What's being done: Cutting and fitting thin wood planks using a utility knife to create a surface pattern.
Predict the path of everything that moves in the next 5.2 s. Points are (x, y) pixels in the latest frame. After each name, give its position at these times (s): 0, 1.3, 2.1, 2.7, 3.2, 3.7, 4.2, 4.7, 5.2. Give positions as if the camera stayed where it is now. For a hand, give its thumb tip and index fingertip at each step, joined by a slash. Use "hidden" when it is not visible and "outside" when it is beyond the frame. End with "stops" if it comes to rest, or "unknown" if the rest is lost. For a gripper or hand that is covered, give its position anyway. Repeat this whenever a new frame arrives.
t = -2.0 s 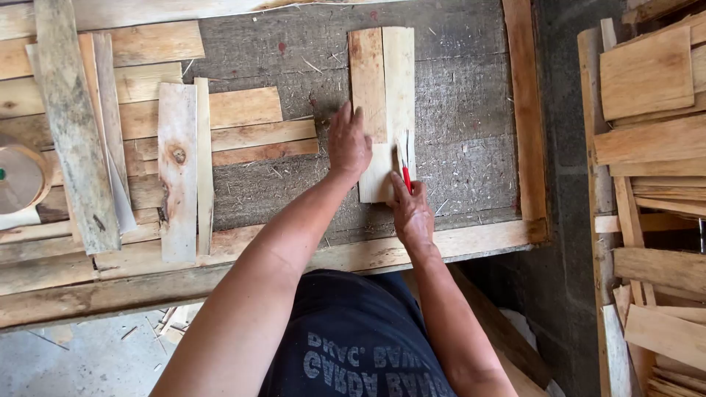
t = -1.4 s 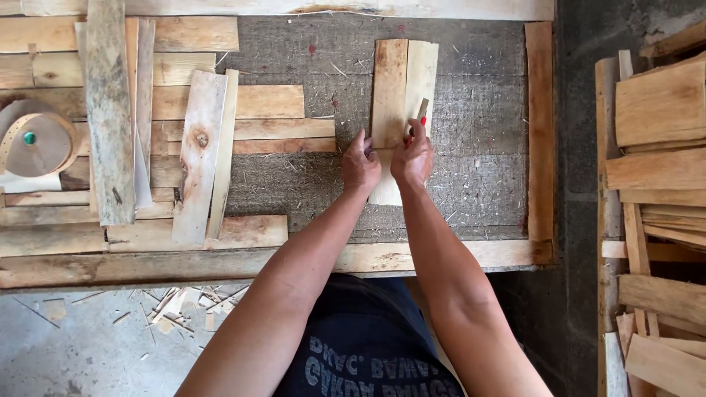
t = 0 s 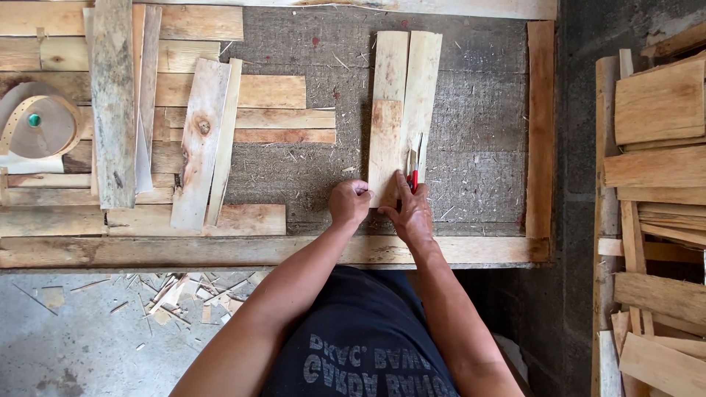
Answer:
left hand: (372, 192)/(368, 188) (373, 164)/(378, 131) (367, 137)/(376, 133) (369, 143)/(380, 112) (371, 131)/(381, 122) (380, 149)/(383, 117) (382, 160)/(386, 119) (381, 181)/(385, 118) (380, 180)/(384, 118)

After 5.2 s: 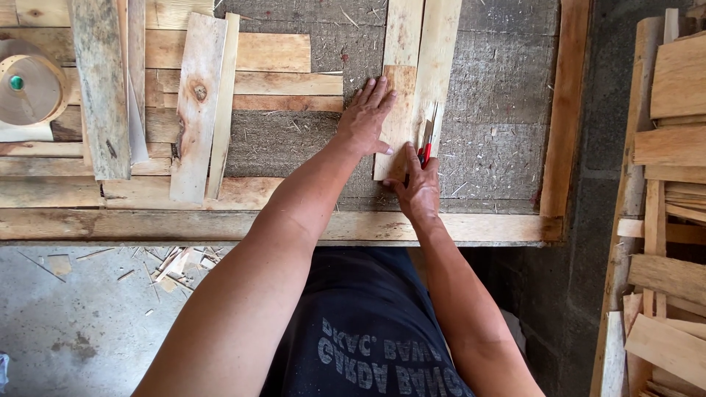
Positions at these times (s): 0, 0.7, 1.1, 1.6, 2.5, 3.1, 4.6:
red utility knife: (426, 148) (426, 149) (428, 149) (425, 123) (419, 115) (417, 125) (415, 169)
left hand: (388, 157)/(393, 88) (390, 161)/(393, 88) (393, 155)/(398, 88) (390, 146)/(409, 95) (393, 130)/(409, 88) (394, 130)/(409, 87) (405, 156)/(410, 87)
right hand: (390, 183)/(412, 141) (390, 185)/(411, 141) (393, 187)/(415, 142) (430, 151)/(432, 114) (414, 131)/(427, 110) (414, 141)/(423, 123) (422, 195)/(420, 166)

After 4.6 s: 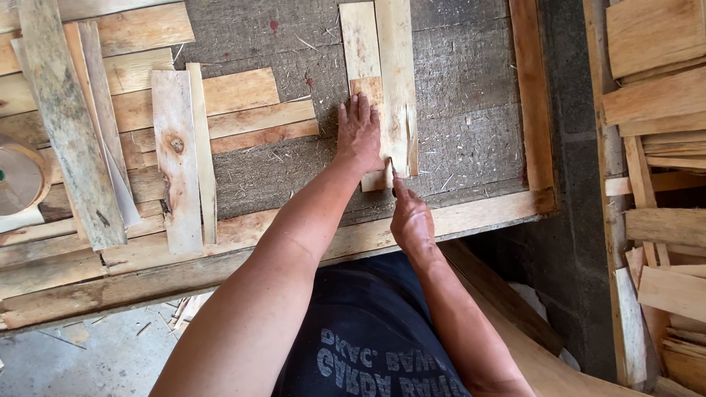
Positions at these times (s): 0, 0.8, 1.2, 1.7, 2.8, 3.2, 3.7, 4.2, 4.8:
red utility knife: (394, 180) (397, 196) (408, 186) (388, 112) (390, 139) (390, 148) (394, 185) (394, 143) (384, 111)
left hand: (381, 170)/(372, 103) (379, 168)/(374, 101) (379, 168)/(373, 100) (373, 162)/(372, 101) (369, 148)/(372, 100) (361, 136)/(372, 104) (380, 172)/(370, 106) (364, 161)/(371, 107) (375, 171)/(369, 103)
right hand: (406, 203)/(398, 176) (408, 226)/(403, 193) (416, 207)/(410, 177) (396, 135)/(395, 104) (401, 154)/(395, 133) (403, 165)/(396, 141) (412, 204)/(401, 176) (404, 163)/(400, 136) (397, 140)/(391, 103)

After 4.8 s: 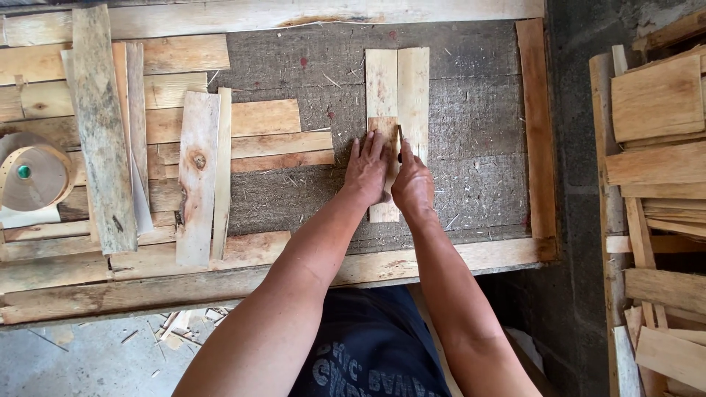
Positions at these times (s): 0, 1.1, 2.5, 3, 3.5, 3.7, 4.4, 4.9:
red utility knife: (400, 147) (443, 216) (485, 193) (467, 207) stops
short tan plank: (386, 169) (386, 169) (400, 170) (340, 188) (341, 200) (342, 201) (350, 203) (350, 203)
long pale speckled plank: (382, 106) (382, 106) (382, 106) (382, 106) (375, 141) (377, 141) (376, 135) (358, 132)
long pale plank with a split end: (414, 127) (414, 127) (474, 152) (485, 152) stops
left hand: (387, 203)/(386, 138) (387, 204)/(385, 142) (389, 207)/(373, 189) (362, 221)/(356, 220) (355, 235)/(350, 242) (350, 231)/(343, 236) (337, 206)/(330, 208) (358, 166)/(344, 158)
right hand: (410, 176)/(408, 140) (440, 247)/(428, 214) (458, 214)/(474, 192) (393, 200)/(418, 178) (367, 208)/(397, 173) (367, 210)/(398, 170) (377, 207)/(401, 179) (402, 197)/(407, 179)

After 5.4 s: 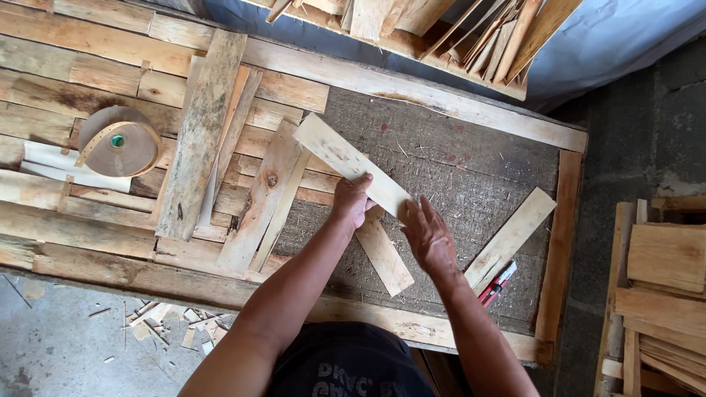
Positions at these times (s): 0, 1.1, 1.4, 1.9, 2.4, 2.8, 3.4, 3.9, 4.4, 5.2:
long pale speckled plank: (357, 171) (385, 163) (389, 163) (381, 143) (403, 100) (400, 96) (399, 100) (396, 103) (398, 110) (398, 110)
left hand: (370, 174)/(373, 173) (344, 136)/(337, 119) (355, 139)/(351, 120) (328, 115)/(328, 107) (315, 112)/(320, 87) (317, 110)/(326, 88) (319, 108)/(326, 90) (320, 106)/(325, 89) (320, 105)/(325, 90) (335, 177)/(324, 154)
right hand: (404, 230)/(411, 199) (398, 193)/(414, 164) (401, 194)/(416, 164) (418, 172)/(420, 141) (433, 121)/(429, 92) (428, 116)/(424, 87) (448, 121)/(462, 109) (453, 126)/(463, 116) (458, 134)/(471, 117) (519, 234)/(528, 230)

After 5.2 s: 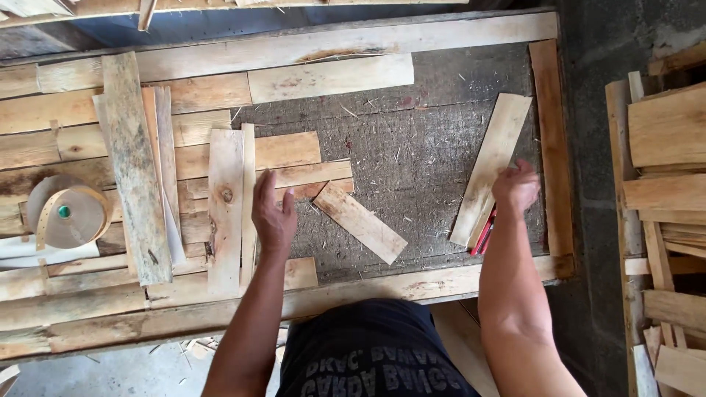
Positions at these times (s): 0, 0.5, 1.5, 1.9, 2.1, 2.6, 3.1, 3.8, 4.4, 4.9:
long pale plank with a split end: (491, 170) (454, 179) (397, 185) (411, 139) (410, 137) (409, 135) (408, 131) (378, 118) (363, 111) (332, 111)
knotted plank with a narrow strip: (231, 210) (231, 210) (231, 210) (231, 210) (231, 210) (231, 210) (248, 208) (252, 212) (258, 213) (231, 211)
left hand: (291, 187)/(270, 168) (368, 233)/(367, 226) (343, 193)/(347, 190) (314, 189)/(308, 166) (309, 184)/(308, 161) (310, 181)/(308, 160) (260, 175)/(202, 160) (258, 181)/(207, 157) (257, 180)/(225, 164) (202, 183)/(168, 177)
right hand: (506, 172)/(515, 164) (470, 176)/(467, 173) (400, 206)/(392, 178) (408, 160)/(401, 131) (406, 155)/(398, 129) (403, 147)/(396, 127) (406, 150)/(400, 122) (373, 136)/(368, 106) (354, 125)/(352, 98) (329, 126)/(319, 101)

